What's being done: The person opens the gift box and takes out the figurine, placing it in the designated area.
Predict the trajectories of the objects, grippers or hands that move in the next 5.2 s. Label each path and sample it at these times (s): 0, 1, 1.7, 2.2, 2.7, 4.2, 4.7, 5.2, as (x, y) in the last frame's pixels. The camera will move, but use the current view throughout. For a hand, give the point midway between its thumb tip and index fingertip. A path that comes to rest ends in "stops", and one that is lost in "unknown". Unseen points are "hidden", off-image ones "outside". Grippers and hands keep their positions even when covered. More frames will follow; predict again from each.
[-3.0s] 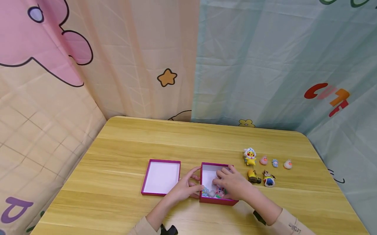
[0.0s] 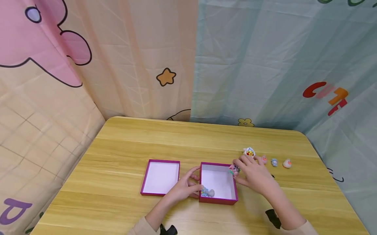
pink and green figurine: (234, 170) (277, 172) (283, 180) stops
right hand: (234, 172) (276, 174) (283, 181) (281, 184) (281, 185) (238, 171) (215, 180) (209, 192)

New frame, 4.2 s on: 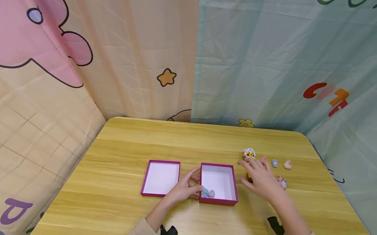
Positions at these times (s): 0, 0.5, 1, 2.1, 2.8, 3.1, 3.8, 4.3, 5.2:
blue and lilac figurine: (209, 193) (209, 193) (209, 193) (208, 192) (211, 185) (217, 177) (250, 169) (274, 168) (295, 178)
right hand: (238, 172) (215, 181) (209, 193) (209, 195) (213, 188) (219, 182) (251, 174) (276, 178) (298, 184)

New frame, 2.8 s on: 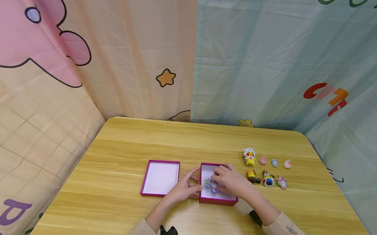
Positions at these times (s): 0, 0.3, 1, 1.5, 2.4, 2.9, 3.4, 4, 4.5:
blue and lilac figurine: (211, 185) (217, 177) (250, 169) (274, 168) (295, 178) (294, 181) stops
right hand: (213, 188) (219, 182) (251, 174) (276, 178) (298, 184) (296, 187) stops

